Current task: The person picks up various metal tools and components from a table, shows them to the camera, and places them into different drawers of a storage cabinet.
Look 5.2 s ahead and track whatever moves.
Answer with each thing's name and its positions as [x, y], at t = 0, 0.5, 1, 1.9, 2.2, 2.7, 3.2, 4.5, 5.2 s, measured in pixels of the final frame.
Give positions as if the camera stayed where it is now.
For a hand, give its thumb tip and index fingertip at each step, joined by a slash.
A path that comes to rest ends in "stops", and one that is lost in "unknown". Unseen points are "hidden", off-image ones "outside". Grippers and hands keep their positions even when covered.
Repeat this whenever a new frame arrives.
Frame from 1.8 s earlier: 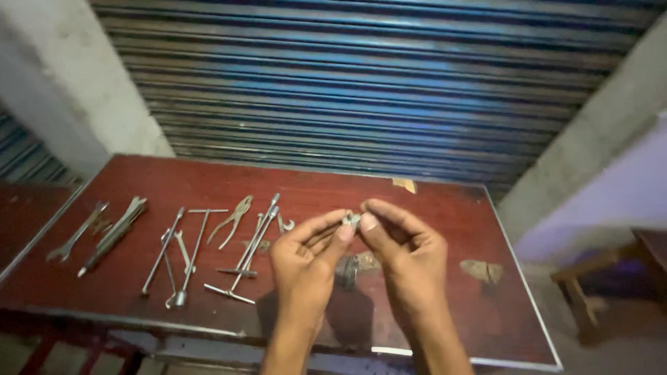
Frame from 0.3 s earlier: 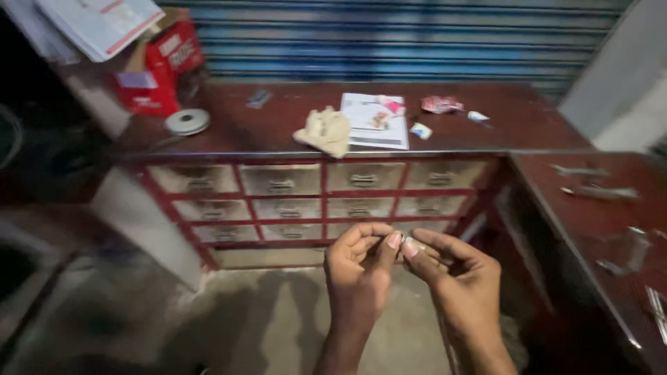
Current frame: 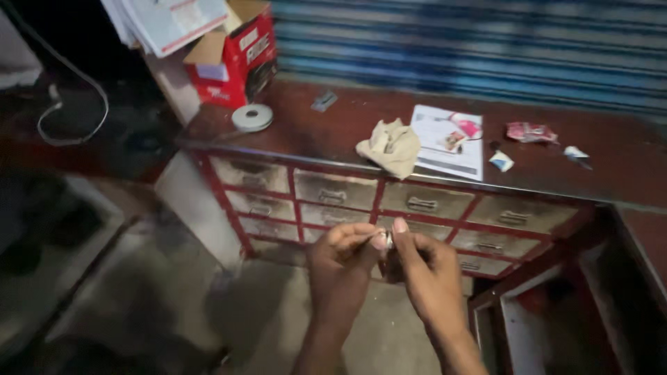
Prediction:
small shiny metal nut: [388, 239] [297, 181] [256, 153] hidden hidden hidden hidden hidden hidden
small cabinet drawer with metal handle: [261, 206] [261, 206] [251, 175] [252, 217] [259, 191] hidden hidden hidden hidden
left hand: [379, 239]/[376, 233] [292, 182]/[289, 181] [209, 171]/[231, 179] [243, 212]/[239, 214] [248, 178]/[249, 183] [239, 89]/[269, 88] outside outside outside
right hand: [399, 228]/[383, 251] [301, 170]/[301, 192] [260, 148]/[259, 160] [257, 164]/[260, 178] [271, 150]/[268, 163] [341, 69]/[295, 56] outside unknown

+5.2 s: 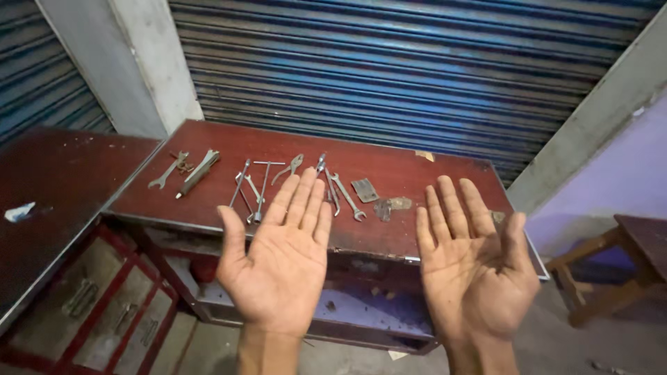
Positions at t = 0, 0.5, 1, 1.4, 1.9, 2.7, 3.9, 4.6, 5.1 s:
flat gray metal plate with holes: [365, 190] [365, 190] [365, 190] [365, 190] [365, 190] [438, 137] [264, 215] outside outside
left hand: [216, 210]/[300, 175] [304, 158]/[363, 144] [393, 121]/[429, 113] [387, 101]/[412, 101] [427, 118]/[414, 117] [475, 79]/[470, 76] [386, 202]/[368, 193] unknown
right hand: [523, 214]/[460, 180] [555, 185]/[503, 157] [627, 143]/[568, 125] [578, 116]/[541, 105] [550, 96]/[529, 89] [480, 87]/[478, 84] [404, 173]/[384, 157] outside unknown

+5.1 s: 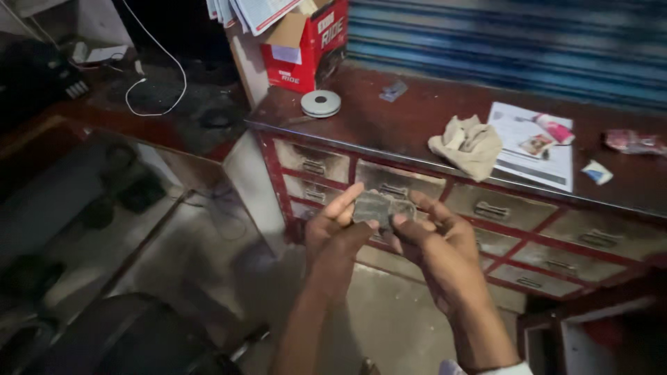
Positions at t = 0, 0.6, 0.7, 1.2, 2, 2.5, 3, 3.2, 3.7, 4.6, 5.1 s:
flat gray metal plate with holes: [382, 210] [359, 143] [355, 133] [338, 142] [300, 176] hidden hidden hidden hidden hidden hidden
small cabinet drawer with metal handle: [312, 193] [312, 193] [312, 193] [313, 192] [298, 228] [311, 216] hidden hidden hidden hidden hidden
left hand: [372, 223]/[362, 185] [270, 182]/[286, 184] [267, 178]/[282, 179] [269, 167]/[281, 170] [271, 209]/[271, 212] [287, 202]/[288, 201] [314, 63]/[345, 75] [357, 13]/[403, 32] [660, 66]/outside outside outside
right hand: [401, 219]/[409, 196] [360, 128]/[369, 114] [351, 124]/[360, 111] [318, 137]/[325, 122] [294, 163]/[302, 150] [326, 163]/[313, 168] [398, 57]/[395, 65] [517, 42]/[506, 48] outside unknown

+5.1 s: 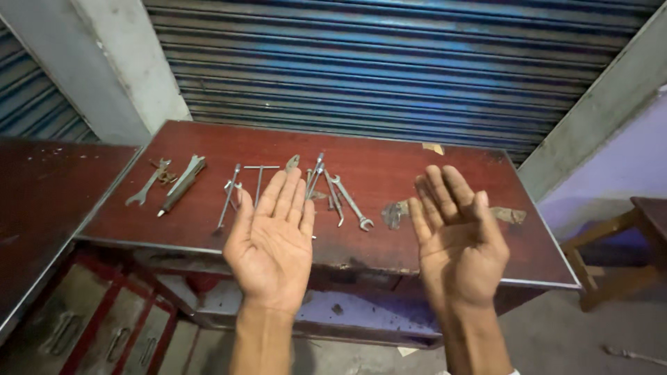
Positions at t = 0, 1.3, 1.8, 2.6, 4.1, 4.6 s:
silver open-ended wrench: [351, 202] [374, 187] [398, 117] [394, 88] outside outside
left hand: [239, 196]/[287, 171] [373, 160]/[366, 155] [406, 123]/[402, 127] [343, 88]/[350, 89] outside unknown
right hand: [487, 195]/[447, 169] [437, 116]/[431, 114] [439, 127]/[441, 126] [443, 80]/[441, 76] outside unknown

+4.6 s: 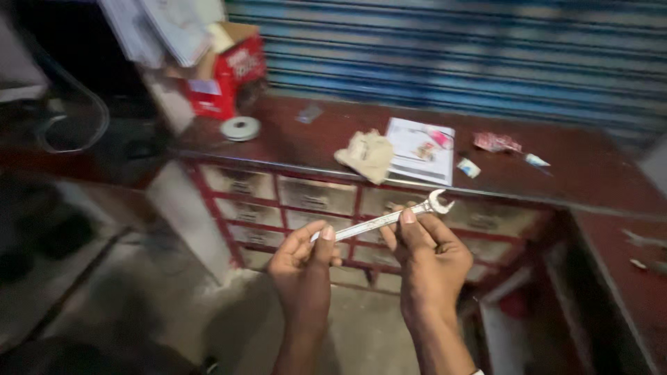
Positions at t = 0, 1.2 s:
silver open-ended wrench: [375, 222] [190, 137]
left hand: [327, 231]/[326, 224] [152, 141]/[149, 141]
right hand: [408, 213]/[401, 210] [227, 124]/[229, 122]

